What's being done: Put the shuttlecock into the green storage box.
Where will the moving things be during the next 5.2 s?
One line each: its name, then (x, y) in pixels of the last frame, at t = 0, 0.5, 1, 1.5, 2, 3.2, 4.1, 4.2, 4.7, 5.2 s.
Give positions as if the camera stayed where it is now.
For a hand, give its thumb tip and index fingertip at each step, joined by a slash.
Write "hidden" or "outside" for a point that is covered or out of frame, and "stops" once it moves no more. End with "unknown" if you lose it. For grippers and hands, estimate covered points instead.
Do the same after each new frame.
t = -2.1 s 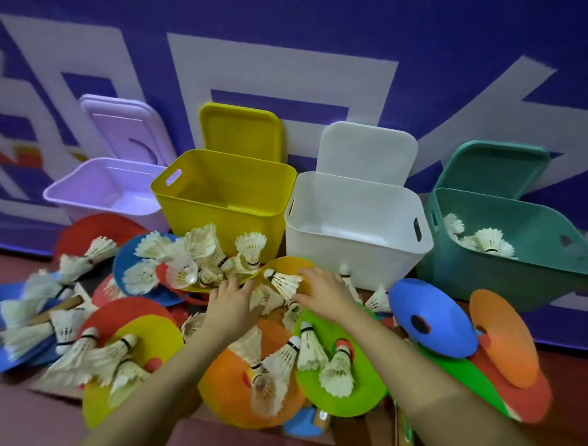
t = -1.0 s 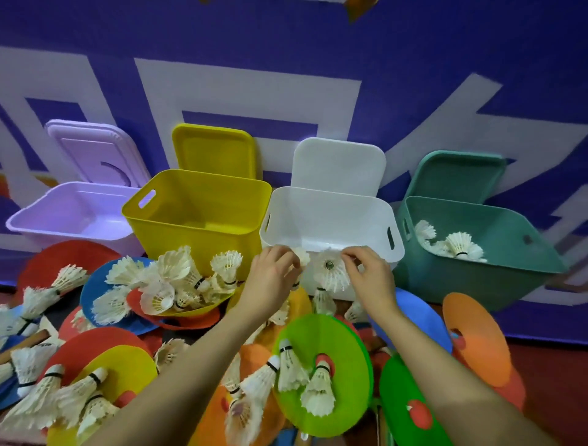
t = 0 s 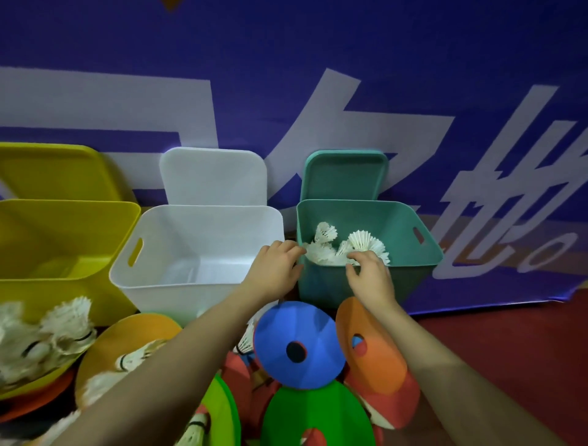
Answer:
white shuttlecock: (150, 437) (150, 437) outside (163, 397) (310, 261) hidden hidden hidden hidden hidden
white shuttlecock: (193, 432) (193, 432) outside (203, 391) (344, 258) hidden hidden hidden hidden hidden
white shuttlecock: hidden hidden hidden hidden hidden hidden hidden hidden (19, 400) (163, 285)
white shuttlecock: outside outside outside outside outside outside outside outside (78, 443) (213, 309)
left hand: (303, 259)/(307, 244) (178, 357)/(190, 330) outside/(165, 404) (148, 391)/(166, 370) (298, 249)/(302, 236) (210, 290)/(220, 265) outside/(45, 434) outside/(37, 444) (1, 415)/(2, 412) (150, 288)/(157, 286)
right hand: (349, 265)/(348, 255) (202, 372)/(209, 354) outside/(167, 434) (189, 387)/(196, 374) (357, 247)/(352, 241) (269, 287)/(265, 272) outside outside (85, 420)/(82, 426) (231, 294)/(223, 298)

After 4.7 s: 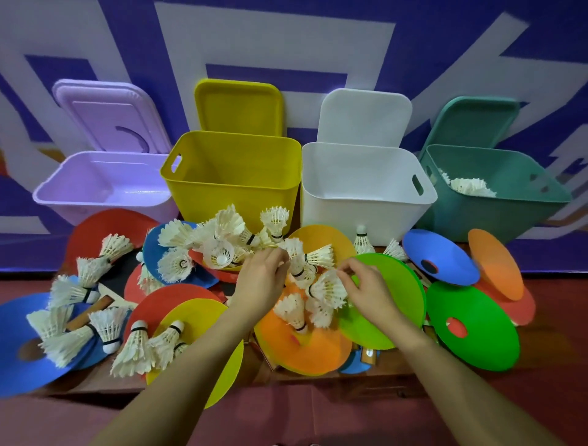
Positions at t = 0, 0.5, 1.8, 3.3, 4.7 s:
white shuttlecock: (294, 256) (396, 184) hidden hidden hidden
white shuttlecock: (327, 289) (425, 206) hidden hidden hidden
white shuttlecock: (291, 312) (291, 312) hidden (385, 228) hidden
white shuttlecock: (320, 312) (320, 312) (320, 312) (398, 248) hidden
left hand: (285, 263)/(284, 262) (391, 184)/(385, 186) (420, 206)/(417, 198) (380, 234)/(372, 235) (453, 191)/(447, 182)
right hand: (336, 273)/(335, 276) (445, 194)/(440, 196) (463, 205)/(457, 201) (406, 257)/(409, 239) (479, 193)/(473, 187)

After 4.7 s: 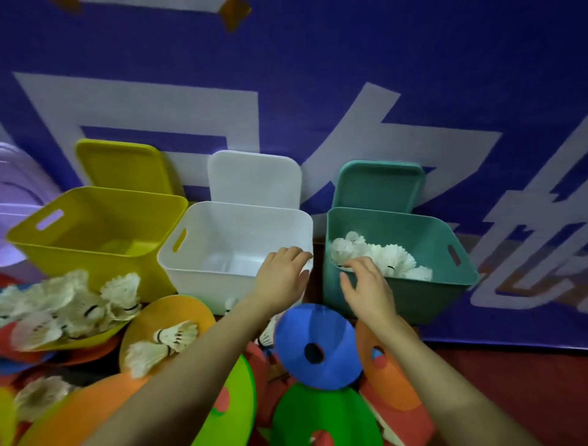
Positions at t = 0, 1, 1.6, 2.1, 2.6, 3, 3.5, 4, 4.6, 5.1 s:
white shuttlecock: hidden (39, 295) (59, 282) (255, 242) (392, 217) (373, 235) hidden hidden hidden hidden
white shuttlecock: (122, 292) (124, 291) (137, 278) (323, 243) (436, 225) (400, 253) hidden hidden hidden hidden
white shuttlecock: hidden hidden (117, 310) (117, 310) (117, 310) (117, 310) (117, 310) (117, 310) (107, 311) (95, 311)
left hand: (305, 271)/(307, 258) (72, 303)/(66, 269) (78, 299)/(75, 263) (254, 258)/(255, 221) (393, 221)/(386, 190) (362, 242)/(357, 219) (241, 272)/(247, 250) (61, 313)/(70, 281) (65, 337)/(70, 299) (37, 337)/(37, 322)
right hand: (343, 273)/(343, 263) (109, 305)/(119, 277) (126, 295)/(130, 294) (316, 260)/(318, 261) (433, 234)/(436, 233) (409, 255)/(412, 243) (284, 279)/(288, 265) (106, 316)/(122, 289) (102, 318)/(120, 284) (90, 316)/(106, 286)

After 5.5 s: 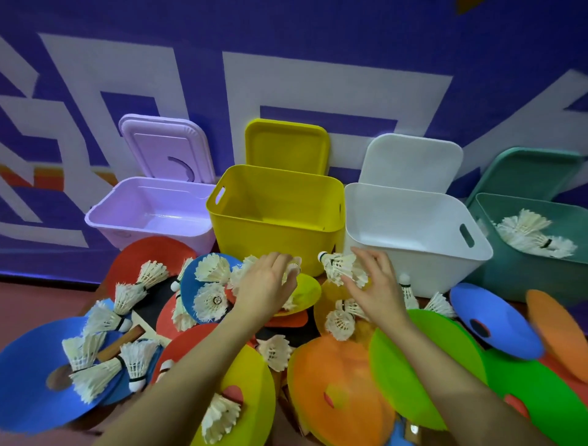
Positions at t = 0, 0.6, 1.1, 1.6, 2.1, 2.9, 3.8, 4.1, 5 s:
white plastic shuttlecock: (290, 269) (505, 209) (527, 227) (510, 233) stops
white shuttlecock: (340, 267) (546, 224) (570, 229) hidden hidden hidden hidden hidden hidden
white shuttlecock: hidden hidden hidden hidden hidden (256, 270) (266, 295) (299, 270) outside
white shuttlecock: hidden hidden hidden hidden hidden (279, 294) (310, 295) (349, 274) outside
left hand: (296, 269)/(289, 264) (512, 215)/(499, 206) (537, 234)/(525, 205) (529, 236)/(524, 206) (402, 251)/(400, 222) (256, 282)/(248, 253) (270, 301)/(269, 276) (310, 273)/(305, 252) outside
right hand: (343, 276)/(350, 249) (550, 234)/(566, 208) (567, 232)/outside (552, 243)/(559, 226) (436, 262)/(430, 247) (272, 307)/(280, 270) (305, 297)/(307, 273) (344, 277)/(348, 254) outside

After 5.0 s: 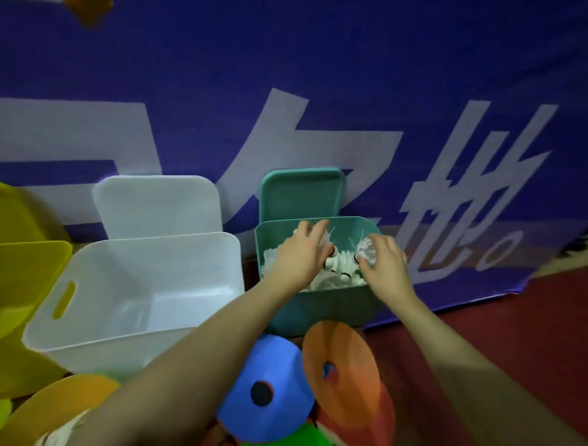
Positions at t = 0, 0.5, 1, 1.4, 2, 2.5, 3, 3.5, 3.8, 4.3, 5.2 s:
white shuttlecock: (367, 250) (369, 267) hidden hidden hidden hidden hidden hidden hidden hidden hidden
white shuttlecock: outside outside outside outside outside outside outside outside (94, 298) (299, 240) hidden
white plastic shuttlecock: hidden hidden hidden outside outside outside outside outside (133, 314) (330, 247) hidden
left hand: (332, 241)/(325, 215) (356, 269)/(348, 250) (295, 279)/(296, 251) (102, 354)/(117, 320) outside outside outside outside (37, 328)/(48, 297) (299, 245)/(294, 228) (317, 268)/(313, 243)
right hand: (360, 257)/(367, 237) (368, 265)/(375, 250) (323, 285)/(323, 269) (165, 338)/(169, 318) outside outside outside outside (111, 332)/(133, 300) (333, 256)/(331, 240) (344, 268)/(346, 251)

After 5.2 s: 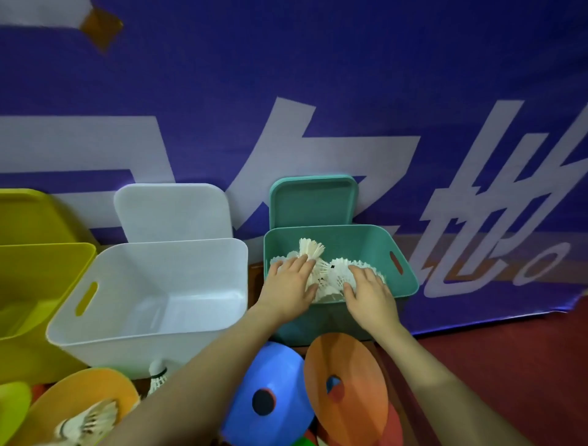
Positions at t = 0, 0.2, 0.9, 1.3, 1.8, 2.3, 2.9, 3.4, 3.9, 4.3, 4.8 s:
white shuttlecock: outside outside outside outside outside outside (142, 298) (303, 249) hidden hidden hidden
white shuttlecock: outside outside outside outside outside outside (177, 312) (340, 251) (356, 248) (348, 254) (331, 268)
left hand: (317, 280)/(315, 253) (273, 291)/(273, 264) outside outside outside outside (122, 312)/(127, 282) (303, 248)/(298, 224) (335, 251)/(330, 232) (325, 245)/(324, 225) (199, 281)/(207, 250)
right hand: (346, 281)/(351, 263) (311, 295)/(313, 276) outside/(10, 385) outside outside outside (177, 328)/(195, 287) (336, 256)/(350, 237) (356, 253)/(369, 242) (352, 248)/(357, 238) (249, 280)/(254, 258)

